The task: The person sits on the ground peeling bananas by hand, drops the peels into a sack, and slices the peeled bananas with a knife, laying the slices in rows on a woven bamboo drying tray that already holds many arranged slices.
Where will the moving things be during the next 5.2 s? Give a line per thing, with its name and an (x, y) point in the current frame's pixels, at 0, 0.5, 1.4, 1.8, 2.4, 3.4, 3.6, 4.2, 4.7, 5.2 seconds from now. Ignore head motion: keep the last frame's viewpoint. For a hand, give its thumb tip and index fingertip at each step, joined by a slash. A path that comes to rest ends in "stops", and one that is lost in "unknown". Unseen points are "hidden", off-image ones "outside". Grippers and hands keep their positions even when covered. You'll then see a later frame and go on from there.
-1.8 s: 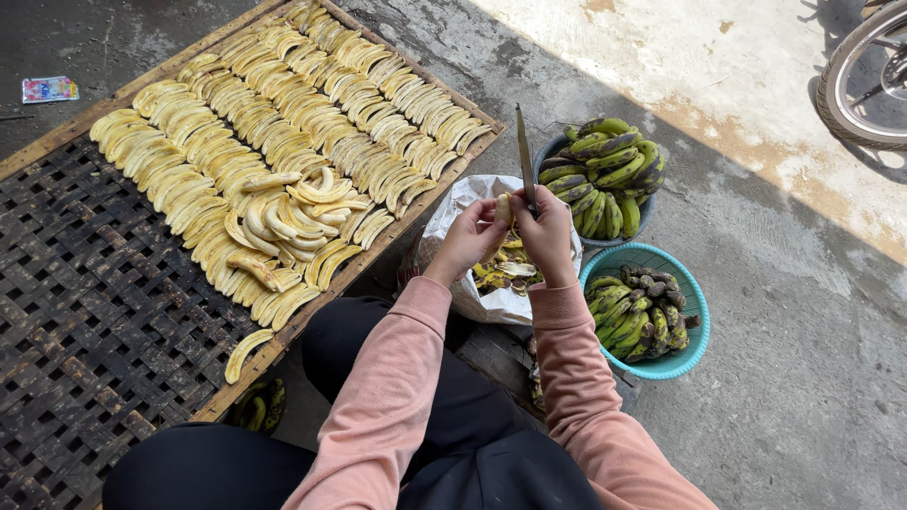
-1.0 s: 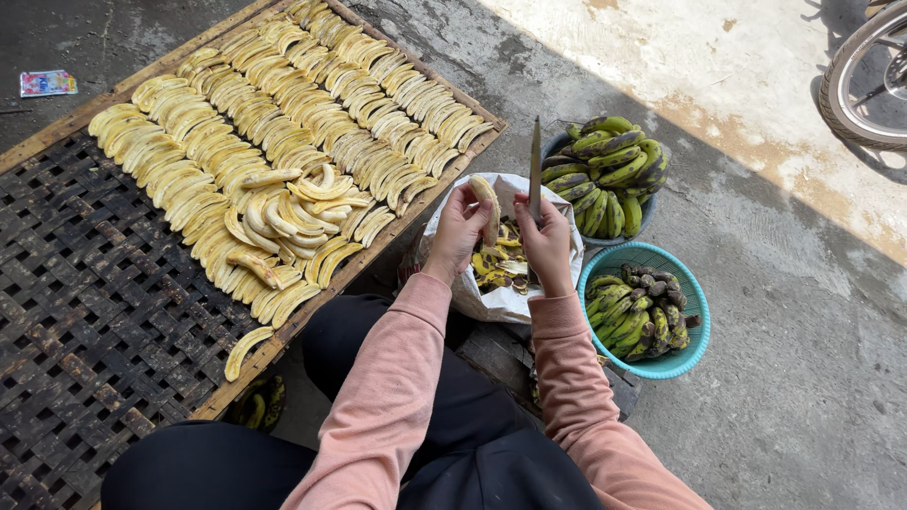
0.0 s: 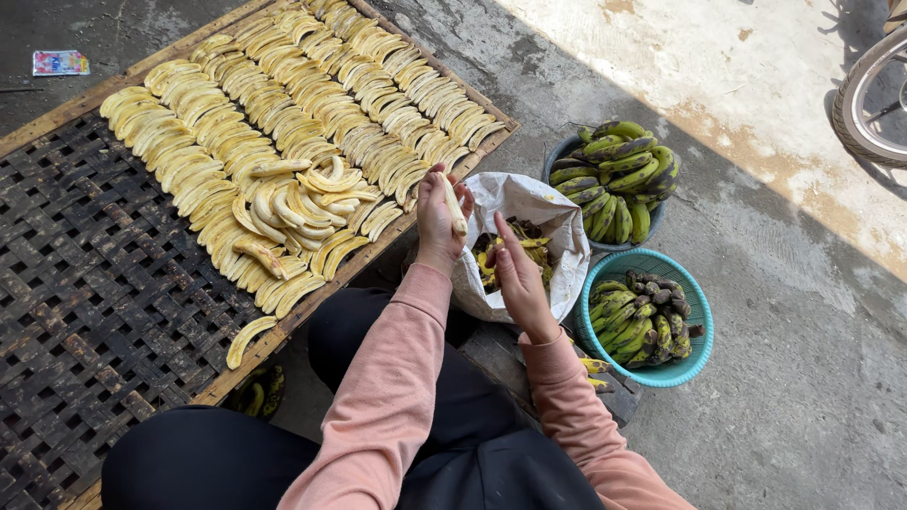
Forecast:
kitchen knife: (506, 221) (455, 242) (435, 201) (410, 175) (645, 262) (659, 406) (649, 380) (605, 213) (519, 195) (529, 176)
pale peeled banana: (452, 203) (447, 205) (448, 212) (422, 193) (281, 184) (280, 176) stops
overripe brownish banana: hidden hidden hidden hidden hidden (558, 357) (574, 318) (562, 226) (514, 207) (514, 212)
left hand: (430, 174)/(441, 166) (421, 177)/(437, 169) (436, 194)/(447, 181) (429, 174)/(432, 172) (350, 163)/(295, 153) (551, 360)/(551, 333) (574, 327)/(568, 310) (556, 242)/(554, 211) (515, 212)/(507, 194) (514, 206)/(514, 189)
right hand: (501, 251)/(502, 216) (469, 262)/(465, 226) (458, 231)/(453, 201) (442, 203)/(444, 160) (638, 284)/(663, 268) (680, 368)/(680, 357) (665, 353)/(661, 338) (568, 236)/(573, 221) (522, 224)/(546, 191) (529, 205)/(531, 194)

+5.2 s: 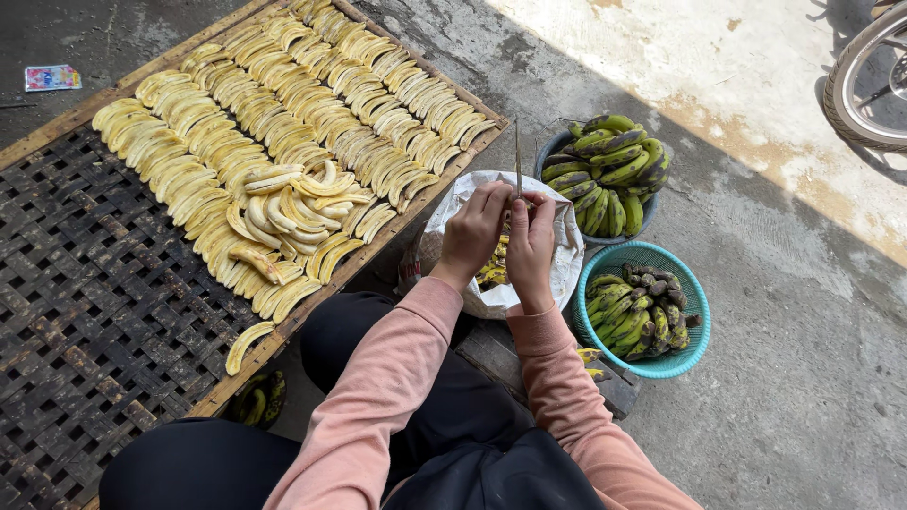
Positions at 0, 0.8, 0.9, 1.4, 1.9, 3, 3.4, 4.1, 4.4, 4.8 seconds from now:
kitchen knife: (519, 173) (528, 225) (532, 230) (473, 215) (495, 215) (476, 229) (495, 222) (540, 179) (533, 174) (486, 189)
overripe brownish banana: (506, 210) (446, 175) (444, 177) (458, 173) (474, 186) (482, 197) (480, 205) (493, 195) (492, 192) (486, 192)
left hand: (506, 203)/(505, 187) (439, 163)/(445, 162) (441, 165)/(449, 166) (454, 168)/(455, 151) (466, 173)/(479, 161) (474, 187)/(492, 192) (476, 190)/(495, 198) (502, 207)/(502, 187) (501, 202)/(493, 181) (491, 196)/(491, 177)
right hand: (520, 201)/(522, 191) (530, 218)/(532, 220) (530, 216)/(539, 204) (486, 237)/(488, 195) (504, 228)/(495, 198) (492, 249)/(488, 208) (504, 235)/(498, 203) (547, 193)/(553, 170) (538, 186)/(548, 158) (499, 216)/(505, 175)

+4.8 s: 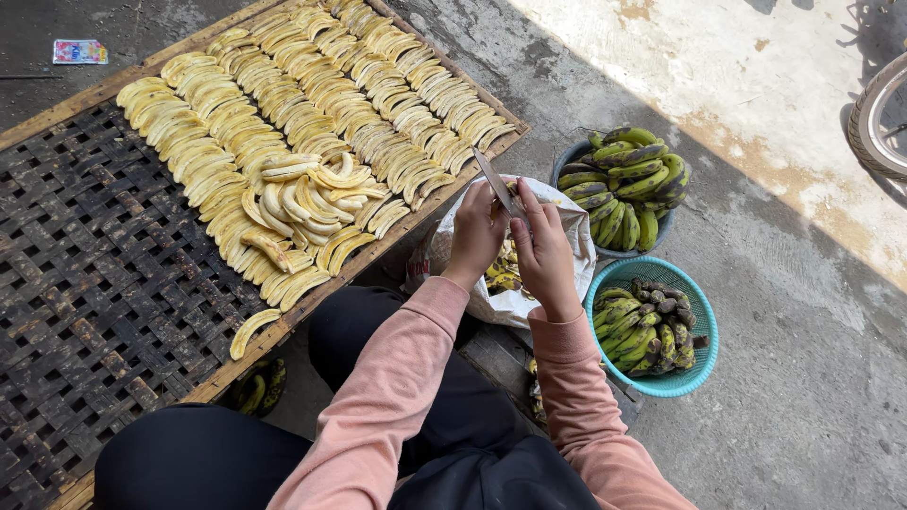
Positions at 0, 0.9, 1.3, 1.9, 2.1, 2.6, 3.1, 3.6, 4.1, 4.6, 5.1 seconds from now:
kitchen knife: (503, 193) (543, 235) (497, 222) (555, 195) (585, 190) (561, 197) (565, 188) (567, 191) (588, 201) (553, 212) (609, 183)
overripe brownish banana: (503, 195) (473, 183) (481, 201) (516, 213) (532, 234) (518, 207) (524, 209) (516, 206) (503, 196) (511, 204) (506, 204)
left hand: (507, 200)/(509, 181) (481, 185)/(474, 181) (487, 195)/(491, 194) (514, 212)/(525, 208) (523, 239)/(545, 219) (533, 227)/(524, 194) (538, 231)/(530, 189) (504, 195)/(512, 188) (507, 199)/(508, 188) (509, 204)/(507, 184) (500, 200)/(503, 184)
right hand: (514, 221)/(524, 180) (555, 229)/(558, 213) (505, 246)/(526, 204) (558, 212)/(564, 181) (586, 198)/(586, 175) (544, 208)/(538, 201) (545, 197)/(537, 199) (544, 196)/(539, 198) (567, 200)/(563, 199) (532, 226)/(531, 218) (580, 202)/(580, 198)

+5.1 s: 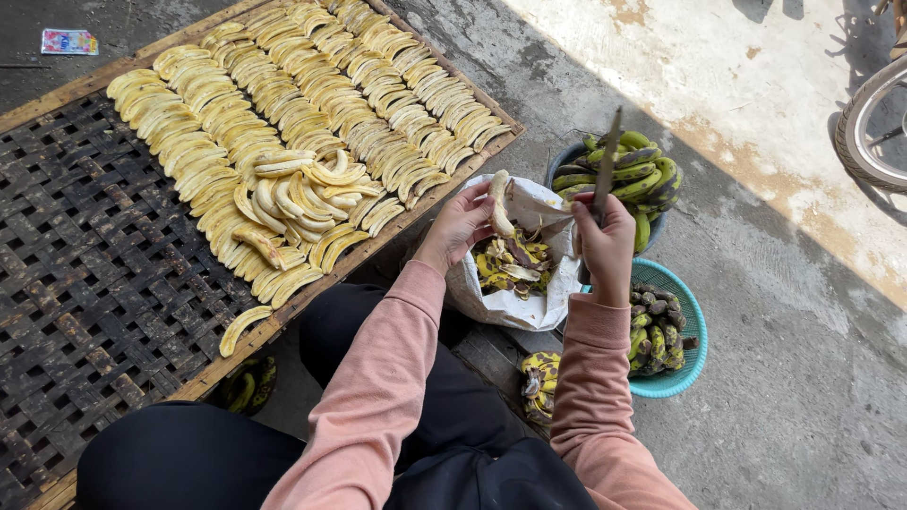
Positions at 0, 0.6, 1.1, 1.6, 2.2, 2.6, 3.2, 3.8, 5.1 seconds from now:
kitchen knife: (602, 184) (576, 178) (549, 211) (571, 172) (522, 199) (543, 229) (533, 269) (456, 235) (460, 175)
overripe brownish banana: (500, 204) (508, 215) (503, 205) (503, 197) (496, 211) (460, 208) (461, 210) (450, 213) (366, 205)
left hand: (495, 200)/(498, 184) (506, 211)/(506, 195) (496, 199)/(495, 191) (512, 205)/(502, 177) (475, 192)/(496, 189) (436, 174)/(456, 175) (442, 178)/(460, 174) (419, 180)/(440, 180) (383, 181)/(376, 179)
right hand: (574, 202)/(574, 199) (546, 199)/(557, 187) (526, 225)/(542, 197) (533, 194)/(551, 168) (500, 231)/(520, 193) (529, 259)/(546, 234) (529, 288)/(536, 268) (473, 262)/(472, 228) (472, 211)/(492, 166)

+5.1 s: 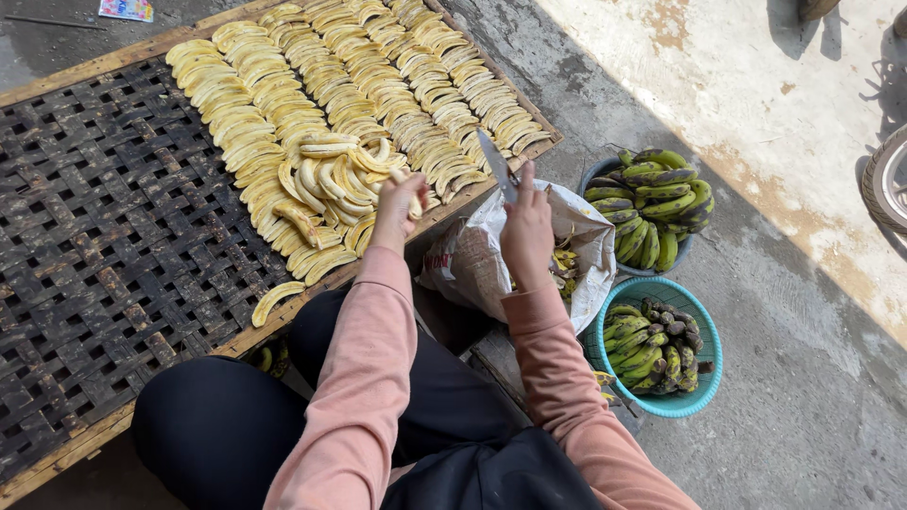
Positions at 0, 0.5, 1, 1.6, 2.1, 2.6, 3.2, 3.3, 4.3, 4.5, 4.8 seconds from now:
kitchen knife: (502, 174) (630, 362) (632, 395) (624, 402) (628, 409) (627, 302) (576, 226) (580, 217) (572, 251) (575, 241) (523, 233)
overripe brownish banana: (407, 194) (292, 126) stops
yellow spotted banana: hidden (590, 384) (590, 384) (593, 385) (593, 373) (618, 251) (587, 230) (584, 227) (515, 196) (519, 199) (525, 199)
left hand: (423, 173)/(414, 171) (514, 238)/(514, 227) (565, 389)/(583, 354) (553, 395)/(572, 370) (581, 381)/(597, 359) (592, 257)/(599, 231) (557, 235)/(572, 217) (557, 235)/(574, 213) (495, 180)/(511, 189) (503, 180)/(519, 195) (511, 183)/(526, 195)
right hand: (509, 211)/(535, 169) (610, 349)/(633, 339) (609, 395)/(619, 390) (603, 397)/(606, 394) (608, 397)/(608, 397) (625, 322)/(657, 296) (575, 252)/(593, 229) (578, 242)/(587, 225) (577, 243)/(577, 248) (569, 248)/(580, 221) (535, 257)/(545, 216)

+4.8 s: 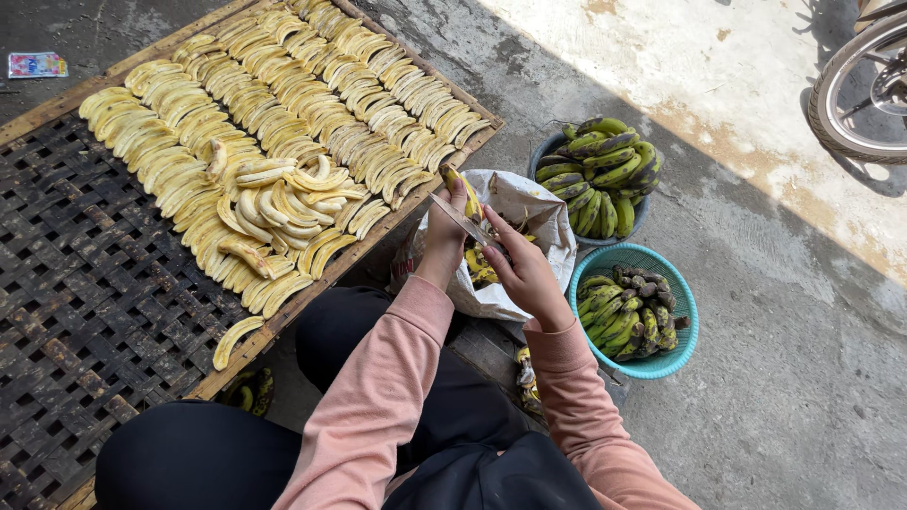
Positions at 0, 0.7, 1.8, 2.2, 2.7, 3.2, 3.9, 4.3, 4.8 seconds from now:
kitchen knife: (469, 228) (557, 191) (558, 169) (522, 220) (523, 181) (517, 175) (539, 205) (556, 196) (513, 187)
yellow spotted banana: (463, 194) (488, 223) (492, 228) (473, 212) (493, 206) (493, 205) (495, 210) (452, 197) (492, 205)
left hand: (454, 179)/(473, 188) (489, 206)/(509, 211) (488, 215)/(502, 212) (478, 204)/(485, 195) (505, 225)/(484, 186) (504, 227)/(487, 186) (484, 198)/(490, 200) (448, 187)/(444, 187) (478, 194)/(493, 196)
right hand: (485, 249)/(488, 207) (562, 191)/(555, 171) (560, 180)/(557, 155) (526, 207)/(523, 195) (507, 196)/(501, 201) (507, 191)/(499, 199) (532, 199)/(518, 207) (533, 211)/(537, 204) (499, 210)/(503, 204)

